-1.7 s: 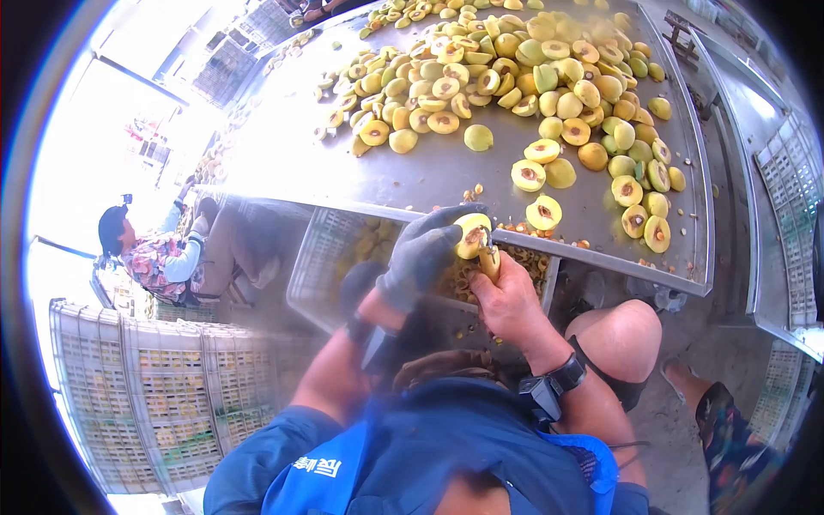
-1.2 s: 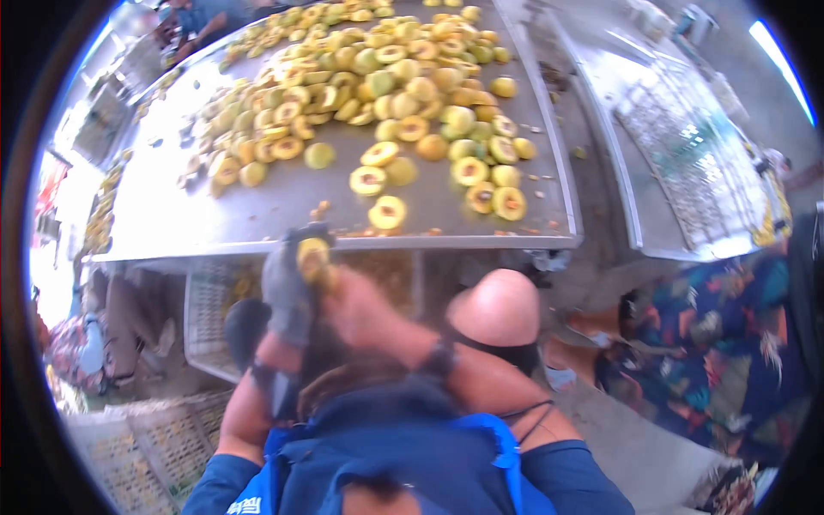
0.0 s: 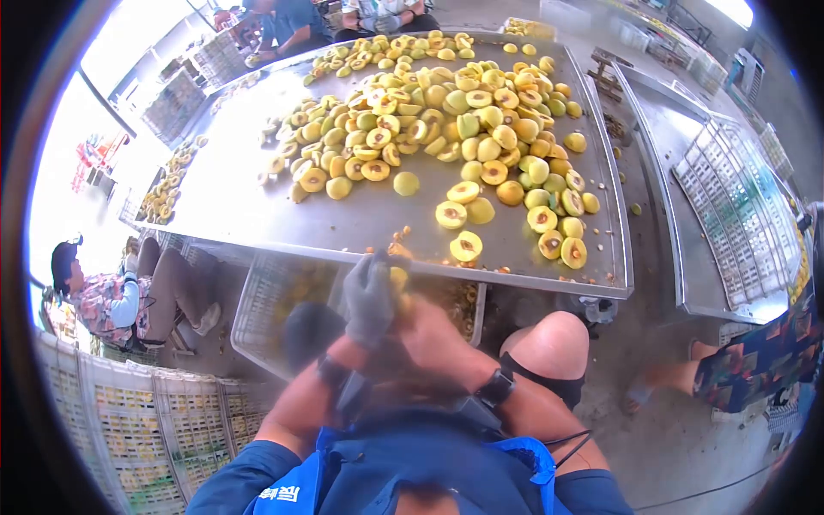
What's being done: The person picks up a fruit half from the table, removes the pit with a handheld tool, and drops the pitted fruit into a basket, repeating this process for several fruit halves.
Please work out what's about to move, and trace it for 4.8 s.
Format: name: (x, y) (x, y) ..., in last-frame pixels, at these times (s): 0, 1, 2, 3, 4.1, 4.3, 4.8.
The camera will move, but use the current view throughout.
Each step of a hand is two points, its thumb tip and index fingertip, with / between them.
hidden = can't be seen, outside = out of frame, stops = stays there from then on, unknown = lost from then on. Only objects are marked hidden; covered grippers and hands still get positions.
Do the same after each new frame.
wooden-handled pitting tool: (404, 303) (390, 314) (481, 227) (372, 317) (298, 364) (307, 356) (327, 328)
yellow peach half: (466, 246) (466, 246) (466, 246) (394, 287) (378, 295) (383, 293) (383, 273)
left hand: (378, 257)/(394, 264) (373, 260)/(389, 261) (266, 288)/(268, 279) (327, 321)/(330, 291) (301, 346)/(301, 317) (302, 313)/(320, 303) (319, 276)/(333, 271)
right hand: (395, 318)/(400, 308) (379, 335)/(379, 332) (470, 239)/(486, 228) (357, 326)/(366, 322) (296, 385)/(299, 379) (302, 368)/(309, 371) (320, 342)/(330, 346)

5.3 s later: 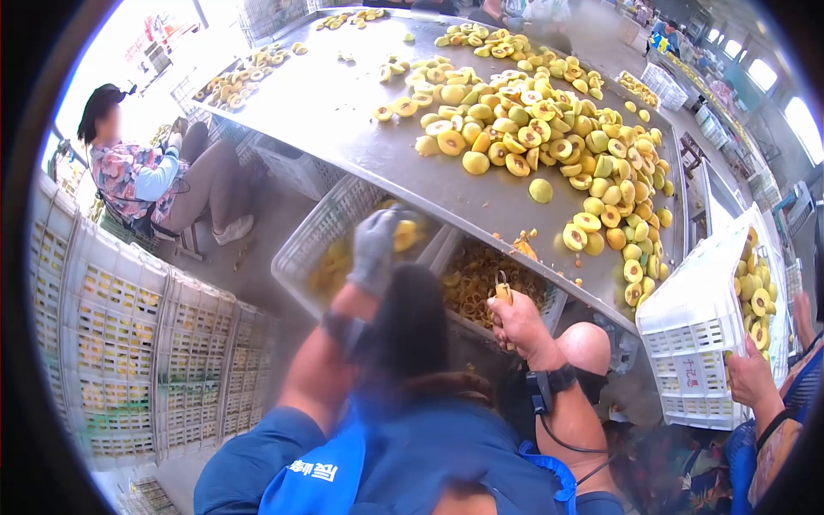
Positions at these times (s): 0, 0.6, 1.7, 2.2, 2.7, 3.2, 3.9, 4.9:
wooden-handled pitting tool: (503, 291) (498, 297) (516, 284) (511, 308) (494, 334) (489, 337) (485, 339) (495, 324)
yellow peach half: hidden hidden (486, 278) (476, 294) (464, 312) (473, 323) (483, 309) (489, 295)
left hand: (399, 213)/(406, 213) (491, 145)/(484, 128) (492, 291)/(500, 259) (494, 297)/(501, 275) (471, 291)/(496, 282) (490, 314)/(506, 300) (484, 275)/(489, 284) (484, 268)/(494, 274)
right hand: (490, 301)/(497, 308) (486, 302)/(488, 301) (502, 288)/(498, 282) (490, 315)/(498, 308) (480, 341)/(481, 331) (482, 346)/(491, 337) (471, 352)/(468, 346) (480, 337)/(476, 333)

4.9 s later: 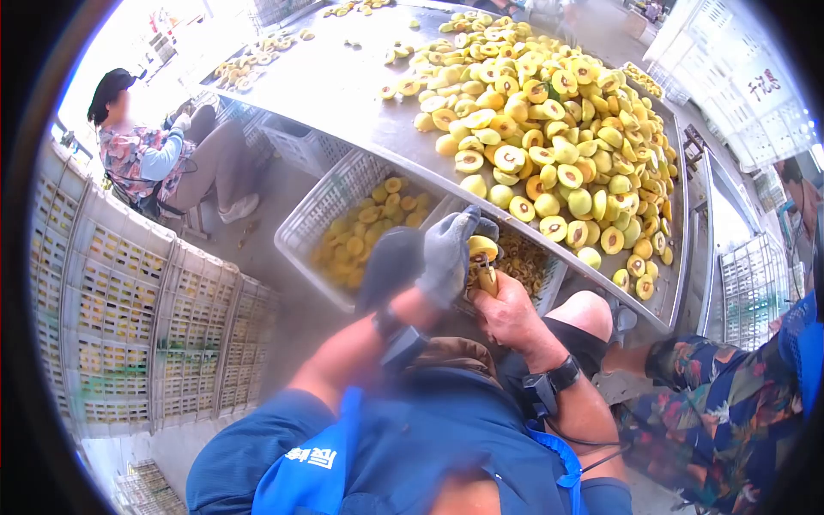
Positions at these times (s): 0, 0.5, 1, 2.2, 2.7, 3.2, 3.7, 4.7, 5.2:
wooden-handled pitting tool: (487, 277) (482, 278) (486, 277) (492, 264) (512, 255) (520, 257) (532, 248) (536, 252) (522, 254)
yellow peach half: (482, 248) (482, 249) (489, 249) (452, 204) hidden hidden hidden hidden hidden
yellow peach half: (474, 187) (474, 187) (474, 187) (474, 187) (474, 187) (482, 182) (505, 213) (523, 227) (518, 231)
left hand: (476, 222)/(486, 228) (471, 216)/(487, 226) (483, 215)/(493, 227) (437, 169)/(448, 175) (412, 173)/(407, 169) (491, 185)/(478, 168) (515, 236)/(516, 193) (528, 224)/(526, 207) (524, 217)/(531, 208)
right hand: (471, 289)/(468, 286) (470, 291)/(469, 282) (472, 290)/(477, 280) (483, 271)/(486, 267) (507, 265)/(517, 236) (519, 267)/(525, 240) (522, 254)/(525, 246) (526, 262)/(525, 263) (515, 262)/(516, 257)

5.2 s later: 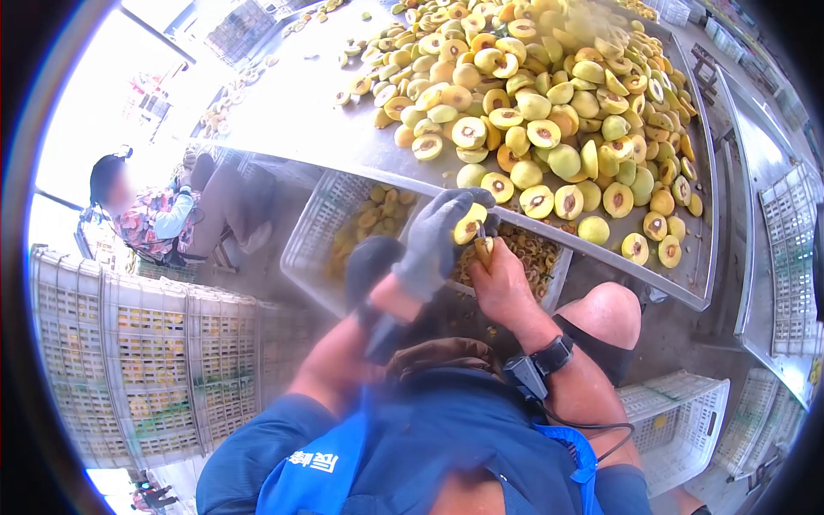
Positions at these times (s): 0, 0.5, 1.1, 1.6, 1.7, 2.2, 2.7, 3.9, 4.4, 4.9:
yellow peach half: (469, 224) (481, 221) (480, 223) (478, 227) (482, 226) (482, 228) (482, 232) (487, 232) (485, 230) (490, 238)
left hand: (468, 208)/(479, 193) (475, 208)/(488, 192) (480, 228)/(486, 204) (478, 227)/(484, 204) (480, 230)/(486, 206) (480, 228)/(492, 204) (480, 226)/(493, 205) (477, 209)/(488, 203) (471, 203)/(478, 202) (485, 208)/(490, 212)
right hand: (476, 260)/(479, 253) (478, 256)/(471, 256) (476, 266)/(478, 254) (472, 269)/(474, 254) (476, 266)/(478, 253) (476, 264)/(478, 258) (481, 271)/(483, 257) (476, 266)/(472, 261) (472, 268)/(470, 269) (468, 267)/(465, 263)

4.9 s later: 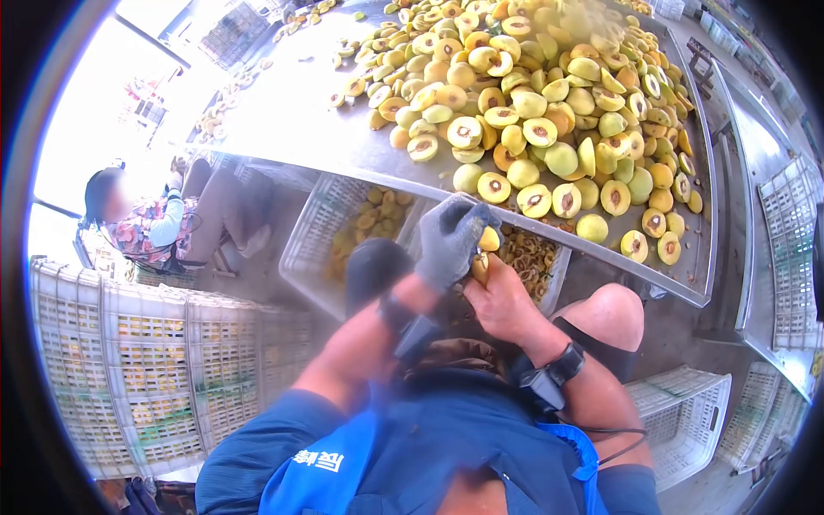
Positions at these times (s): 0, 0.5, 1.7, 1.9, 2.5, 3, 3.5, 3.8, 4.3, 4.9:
wooden-handled pitting tool: (480, 265) (484, 274) (465, 265) (462, 253) (476, 261) (492, 251) (511, 247) (522, 240) (540, 237) (537, 226)
yellow peach half: (488, 239) (492, 249) (466, 233) (464, 223) (478, 224) (365, 201) hidden hidden hidden hidden
yellow-green peach half: (467, 179) (467, 179) (467, 179) (467, 179) (467, 179) (467, 179) (467, 179) (467, 179) (487, 173) (484, 161)
left hand: (482, 210)/(487, 213) (499, 229)/(498, 229) (462, 213)/(467, 209) (454, 199)/(463, 197) (464, 198)/(476, 199) (347, 180)/(347, 173) (490, 185)/(473, 162) (499, 189)/(479, 161) (486, 186)/(477, 162) (478, 166)/(485, 152)
right hand: (466, 269)/(463, 266) (468, 288)/(461, 287) (457, 285)/(473, 266) (455, 271)/(461, 253) (467, 274)/(470, 262) (480, 263)/(488, 255) (499, 253)/(508, 237) (511, 244)/(522, 229) (532, 228)/(519, 228) (535, 214)/(518, 221)

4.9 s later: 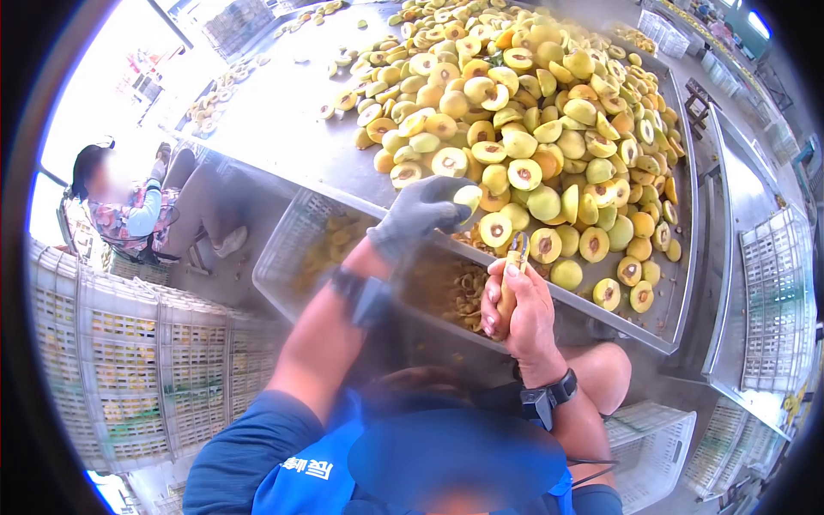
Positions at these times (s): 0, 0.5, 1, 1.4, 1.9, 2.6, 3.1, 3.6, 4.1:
wooden-handled pitting tool: (511, 278) (505, 276) (504, 288) (486, 280) (484, 294) (466, 306) (476, 292) (500, 274) (502, 277)
yellow-green peach half: (466, 200) (482, 246) (481, 256) (475, 260) (483, 264) hidden hidden hidden hidden
yellow peach half: (449, 162) (449, 162) (449, 162) (449, 162) (449, 162) (449, 162) (455, 173) (488, 236) (483, 244)
left hand: (459, 209)/(468, 192) (470, 240)/(495, 228) (478, 261)/(495, 233) (477, 244)/(488, 230) (488, 235)/(497, 239) (368, 195)/(361, 185) (466, 182)/(452, 161) (491, 252)/(492, 215) (487, 261)/(479, 227)
right hand: (511, 266)/(493, 271) (499, 275)/(493, 288) (498, 283)/(490, 300) (478, 281)/(472, 291) (475, 293)/(468, 312) (461, 303)/(456, 321) (468, 292)/(466, 309) (489, 277)/(493, 270) (491, 284)/(498, 278)

